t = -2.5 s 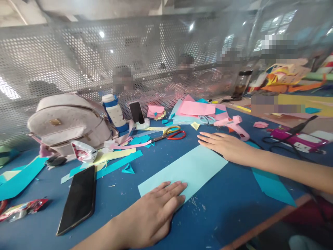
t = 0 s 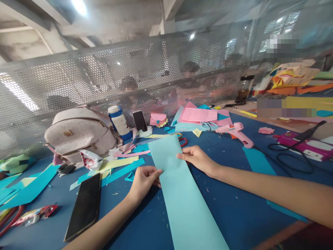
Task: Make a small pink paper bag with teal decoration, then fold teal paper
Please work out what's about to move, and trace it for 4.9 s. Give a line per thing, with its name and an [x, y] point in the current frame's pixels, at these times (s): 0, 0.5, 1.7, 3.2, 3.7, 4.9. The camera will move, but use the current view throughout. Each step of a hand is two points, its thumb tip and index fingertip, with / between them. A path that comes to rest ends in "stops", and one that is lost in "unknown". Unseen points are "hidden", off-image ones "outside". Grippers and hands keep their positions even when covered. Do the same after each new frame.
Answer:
light teal paper sheet: [182, 194] [185, 196] [182, 197] [161, 177] [157, 166] [140, 155]
left hand: [165, 169]/[163, 178] [168, 172]/[164, 183] [169, 176]/[162, 185] [126, 139]/[127, 140] [119, 138]/[120, 139] [102, 134]/[101, 134]
right hand: [176, 157]/[179, 162] [178, 152]/[181, 154] [183, 142]/[186, 146] [173, 168]/[186, 172] [174, 161]/[186, 169] [174, 165]/[185, 172]

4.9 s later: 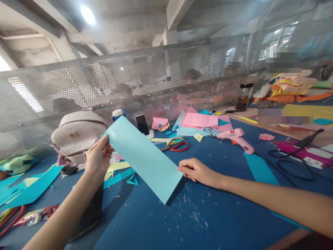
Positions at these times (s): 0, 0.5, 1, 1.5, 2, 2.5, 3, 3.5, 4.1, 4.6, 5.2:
light teal paper sheet: [143, 158] [143, 158] [150, 171] [162, 183] [169, 188] [171, 190] [171, 190] [174, 187] [169, 184] [164, 180] [169, 175]
left hand: [108, 137]/[107, 136] [108, 137]/[107, 137] [120, 140]/[118, 139] [135, 144]/[134, 149] [141, 147]/[142, 148] [158, 163]/[161, 163] [157, 160]/[163, 162] [159, 199]/[168, 162] [150, 162]/[160, 154] [153, 161]/[163, 161] [151, 156]/[167, 158]
right hand: [176, 168]/[187, 176] [177, 172]/[190, 183] [182, 176]/[194, 188] [178, 168]/[173, 160] [176, 177]/[172, 173] [177, 178]/[173, 182] [177, 175]/[177, 179] [178, 172]/[172, 174] [177, 179]/[172, 170] [178, 179]/[171, 174] [179, 164]/[174, 167]

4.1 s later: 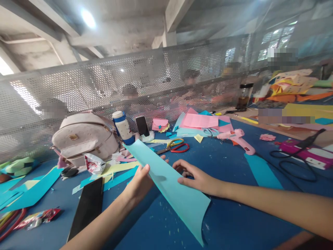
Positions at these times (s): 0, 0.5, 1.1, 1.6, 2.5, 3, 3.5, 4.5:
light teal paper sheet: [169, 186] [164, 182] [170, 177] [171, 181] [170, 181] [169, 190] [164, 188] [170, 179]
left hand: [150, 164]/[161, 155] [153, 162]/[163, 163] [151, 158]/[167, 160] [154, 161]/[167, 163] [155, 161]/[165, 161] [148, 168]/[171, 167] [163, 174]/[176, 168] [154, 170]/[157, 164]
right hand: [177, 181]/[173, 172] [178, 181]/[172, 176] [179, 166]/[174, 168] [179, 169]/[177, 174] [179, 168]/[176, 172] [179, 181]/[170, 181] [176, 181]/[178, 185] [185, 160]/[180, 159]

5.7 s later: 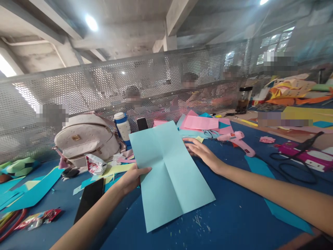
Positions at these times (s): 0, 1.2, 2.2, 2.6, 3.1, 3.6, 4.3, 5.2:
light teal paper sheet: [168, 174] [173, 190] [174, 183] [183, 195] [183, 196] [183, 195] [172, 188] [175, 185]
left hand: [153, 168]/[154, 159] [154, 171]/[154, 170] [151, 174]/[152, 166] [142, 186]/[166, 176] [172, 197]/[177, 176] unknown
right hand: [189, 147]/[182, 142] [185, 159]/[180, 162] [185, 164]/[183, 165] [187, 169]/[181, 170] [187, 168]/[183, 174] [192, 161]/[184, 171] [184, 162]/[184, 164] [185, 157]/[184, 158]

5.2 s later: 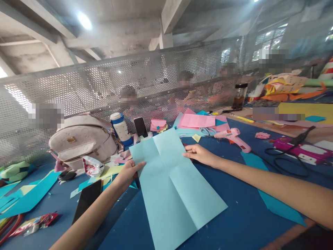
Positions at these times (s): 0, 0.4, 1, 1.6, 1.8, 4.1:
light teal paper sheet: [173, 184] [174, 184] [196, 198] [191, 205] [196, 212] [188, 191]
left hand: [148, 162]/[148, 160] [148, 162]/[148, 159] [135, 151]/[138, 149] [150, 179]/[153, 178] [155, 183]/[163, 174] unknown
right hand: [182, 156]/[181, 157] [182, 159]/[180, 158] [180, 163]/[174, 160] [181, 174]/[175, 167] [188, 176]/[182, 172] [197, 183]/[184, 186]

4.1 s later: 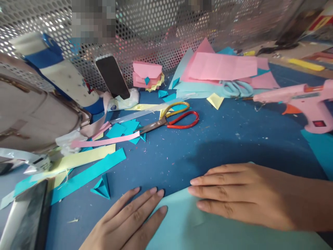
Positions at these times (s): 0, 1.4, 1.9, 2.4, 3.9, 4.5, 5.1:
light teal paper sheet: [208, 229] [209, 248] outside outside outside outside outside
right hand: [230, 211]/[199, 210] [223, 223]/[191, 204] [197, 241]/[171, 204] [146, 235]/[123, 224] [278, 195]/[244, 167] [247, 210]/[242, 185] [246, 187]/[246, 192]

